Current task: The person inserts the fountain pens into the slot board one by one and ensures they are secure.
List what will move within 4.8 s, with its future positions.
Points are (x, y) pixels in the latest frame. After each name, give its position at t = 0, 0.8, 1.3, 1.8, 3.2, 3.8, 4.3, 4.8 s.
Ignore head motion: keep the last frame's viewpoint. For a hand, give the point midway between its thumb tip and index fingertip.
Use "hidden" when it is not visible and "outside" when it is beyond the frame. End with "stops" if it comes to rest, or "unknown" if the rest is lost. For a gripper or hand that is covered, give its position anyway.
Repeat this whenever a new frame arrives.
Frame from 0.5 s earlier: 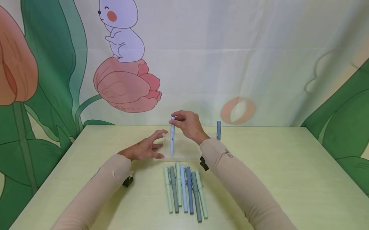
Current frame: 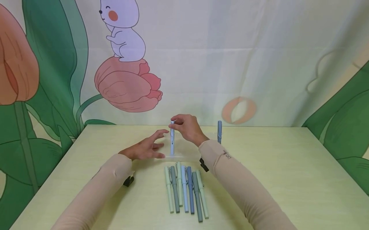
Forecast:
right hand: (171, 123) (172, 123) (172, 123) (172, 123) (205, 112) (216, 115) (218, 120) (217, 122)

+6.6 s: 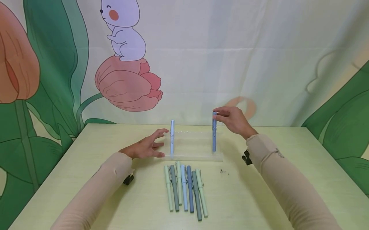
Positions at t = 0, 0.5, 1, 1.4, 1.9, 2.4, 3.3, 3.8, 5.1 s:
dark blue fountain pen: (214, 132) (208, 131) (200, 131) (193, 131) (189, 131) (185, 132) (180, 133) (178, 135) (178, 138)
right hand: (211, 115) (205, 114) (197, 114) (191, 114) (187, 114) (184, 115) (179, 116) (178, 119) (177, 122)

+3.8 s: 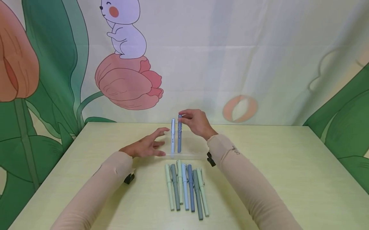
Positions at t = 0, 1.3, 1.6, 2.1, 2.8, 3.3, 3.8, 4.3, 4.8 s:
right hand: (179, 117) (178, 121) (179, 120) (188, 118) (198, 124) (201, 133) (203, 148) (202, 158) (201, 163)

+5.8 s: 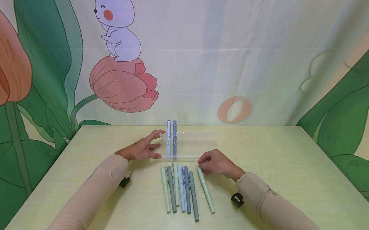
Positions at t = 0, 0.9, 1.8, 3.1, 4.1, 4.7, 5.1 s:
pale green fountain pen: (206, 190) (210, 180) (207, 170) (203, 152) (196, 139) (190, 134) (187, 133)
right hand: (198, 162) (200, 153) (199, 145) (196, 127) (193, 118) (188, 114) (185, 114)

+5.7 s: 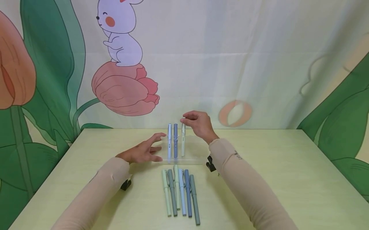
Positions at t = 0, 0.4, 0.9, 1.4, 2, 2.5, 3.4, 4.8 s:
right hand: (182, 118) (181, 119) (180, 122) (180, 125) (180, 125) (183, 123) (192, 132) (193, 153)

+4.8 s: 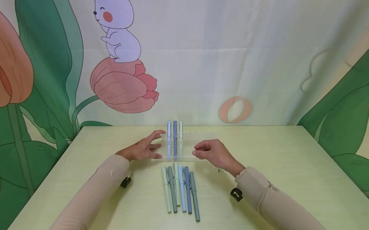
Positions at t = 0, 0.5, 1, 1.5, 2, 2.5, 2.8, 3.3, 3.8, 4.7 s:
gray-green fountain pen: (194, 196) (194, 196) (194, 196) (194, 196) (195, 197) (202, 195) (204, 193) (205, 185) (201, 178) (197, 159)
right hand: (193, 149) (192, 155) (192, 159) (191, 167) (189, 171) (191, 170) (192, 169) (194, 160) (192, 153) (192, 137)

